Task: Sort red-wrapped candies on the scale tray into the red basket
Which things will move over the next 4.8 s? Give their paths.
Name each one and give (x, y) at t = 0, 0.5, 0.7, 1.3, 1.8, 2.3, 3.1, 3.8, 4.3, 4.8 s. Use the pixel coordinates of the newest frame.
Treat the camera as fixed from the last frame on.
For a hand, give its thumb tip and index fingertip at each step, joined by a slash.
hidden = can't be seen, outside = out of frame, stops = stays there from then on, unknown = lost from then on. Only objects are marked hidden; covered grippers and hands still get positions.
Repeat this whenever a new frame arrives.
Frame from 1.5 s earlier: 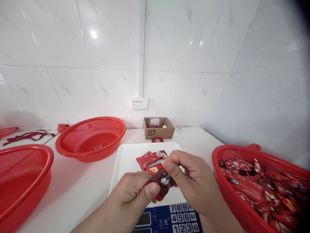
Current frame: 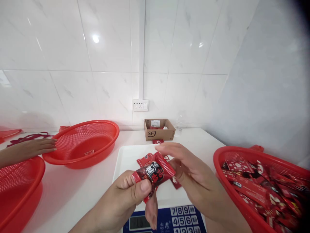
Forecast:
dark red candy with black and white print: (154, 172) (154, 166) (151, 169) (159, 177) (157, 177) (156, 167) (171, 164) (174, 188) stops
red candy with round white label: (151, 188) (151, 188) (151, 188) (151, 188) (151, 188) (151, 188) (152, 185) (143, 164) (156, 177) (230, 140)
left hand: (151, 177)/(151, 221) (141, 169)/(144, 164) (154, 170)/(150, 177) (161, 178)/(152, 195) (156, 175)/(148, 199) (151, 167)/(148, 183) (148, 191)/(158, 189) (144, 165)/(150, 159) (157, 180)/(153, 148) (169, 184)/(164, 159)
right hand: (170, 161)/(158, 152) (165, 157)/(165, 169) (162, 160)/(163, 172) (162, 159)/(168, 178) (162, 158)/(167, 176) (163, 156)/(171, 173) (171, 153)/(177, 165) (171, 151)/(167, 152) (159, 167)/(166, 178) (237, 132)/(233, 143)

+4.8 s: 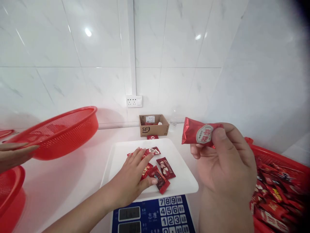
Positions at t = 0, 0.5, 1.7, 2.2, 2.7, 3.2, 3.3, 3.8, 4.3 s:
dark red candy with black and white print: (159, 179) (164, 182) (106, 127) hidden hidden hidden hidden hidden hidden
red candy with round white label: (202, 133) (239, 137) (237, 146) (218, 144) (220, 147) (217, 147) (217, 148) (178, 148) (136, 166)
red candy with yellow lettering: (147, 170) (147, 170) (147, 170) (141, 173) hidden hidden hidden hidden hidden
maroon candy with white lettering: (166, 168) (166, 168) (166, 168) (166, 168) (169, 164) (171, 163) (167, 165) (96, 131) hidden
small red candy with white patch: (154, 151) (154, 151) (154, 151) (154, 151) (161, 148) hidden hidden hidden hidden
red candy with fine print: (132, 155) (141, 154) hidden hidden hidden hidden hidden hidden hidden
left hand: (156, 178)/(154, 154) (175, 175)/(164, 152) (109, 128)/(107, 124) (137, 160)/(136, 146) (179, 171)/(173, 154) (172, 165)/(173, 164) (164, 166)/(168, 166) (103, 133)/(101, 130) (102, 137)/(101, 133)
right hand: (212, 125)/(209, 136) (252, 128)/(249, 137) (278, 139)/(260, 141) (250, 137)/(241, 141) (258, 138)/(248, 143) (260, 138)/(250, 143) (258, 139)/(247, 145) (202, 140)/(198, 145) (158, 151)/(152, 148)

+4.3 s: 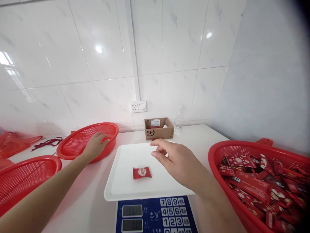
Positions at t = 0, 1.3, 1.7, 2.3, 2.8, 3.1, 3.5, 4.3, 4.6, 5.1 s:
maroon candy with large white label: hidden hidden hidden hidden (147, 174) (132, 167) (133, 172) (121, 175) stops
long red candy with white label: hidden hidden hidden (285, 200) (144, 186) (125, 181) (149, 179) (143, 181) (156, 178) (152, 178)
small orange-red candy: hidden hidden hidden hidden (160, 157) (143, 155) (164, 156) (121, 154) stops
small red and white candy: hidden hidden hidden hidden (144, 167) (126, 163) (151, 167) (145, 167) (158, 164) (157, 161)
right hand: (155, 151)/(150, 148) (256, 208)/(253, 201) unknown

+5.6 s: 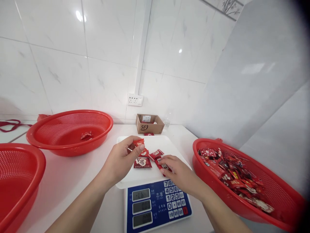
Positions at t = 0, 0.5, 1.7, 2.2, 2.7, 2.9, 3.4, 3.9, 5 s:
small orange-red candy: (139, 144) (140, 144) (155, 165) (163, 169) (165, 157) (158, 157) (150, 172) (150, 169) (150, 168)
left hand: (144, 143)/(144, 145) (145, 144)/(145, 148) (158, 161)/(155, 168) (153, 151)/(152, 158) (150, 172)/(155, 170) (148, 172)/(153, 172) (142, 164)/(144, 169) (149, 173)/(155, 173) (129, 130)/(133, 136)
right hand: (162, 167)/(156, 164) (160, 161)/(155, 156) (153, 167)/(153, 171) (159, 168)/(172, 177) (162, 155)/(170, 166) (157, 156)/(159, 166) (156, 171)/(150, 168) (161, 168)/(153, 165) unknown

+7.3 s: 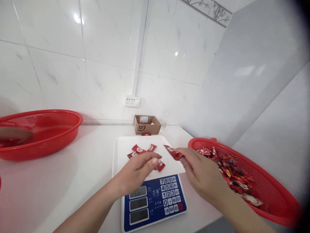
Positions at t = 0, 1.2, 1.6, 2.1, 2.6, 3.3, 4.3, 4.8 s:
red flower-patterned packet: (173, 153) (154, 155) (152, 156) (165, 176) (175, 180) (162, 174) (163, 183) (178, 199)
left hand: (158, 156)/(161, 162) (164, 165)/(160, 166) (160, 160)/(158, 167) (169, 169)/(165, 191) (164, 167)/(149, 182) (163, 169)/(158, 180) (171, 190)/(170, 200) (193, 219)/(192, 229)
right hand: (183, 157)/(173, 152) (156, 160)/(155, 171) (156, 160)/(149, 168) (159, 191)/(144, 174) (163, 178)/(152, 173) (149, 184)/(142, 170) (158, 192)/(149, 186) (172, 214)/(162, 196)

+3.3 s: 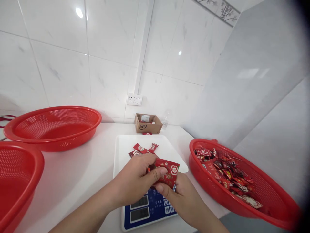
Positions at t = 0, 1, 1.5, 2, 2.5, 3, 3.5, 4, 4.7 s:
red flower-patterned packet: (165, 173) (166, 183) (181, 200) (176, 182) (183, 194) (182, 198) (175, 183) (167, 179) (181, 176)
left hand: (166, 168)/(160, 179) (174, 190)/(173, 200) (198, 220)/(197, 231) (186, 191)/(188, 209) (190, 204)/(183, 215) (189, 202)/(180, 209) (187, 184)/(185, 201) (177, 169)/(174, 184) (195, 192)/(198, 208)
right hand: (152, 183)/(145, 169) (160, 192)/(151, 185) (174, 215)/(164, 195) (177, 193)/(160, 180) (185, 198)/(170, 185) (186, 198)/(169, 188) (179, 186)/(165, 189) (171, 184)/(171, 196) (178, 179)/(168, 172)

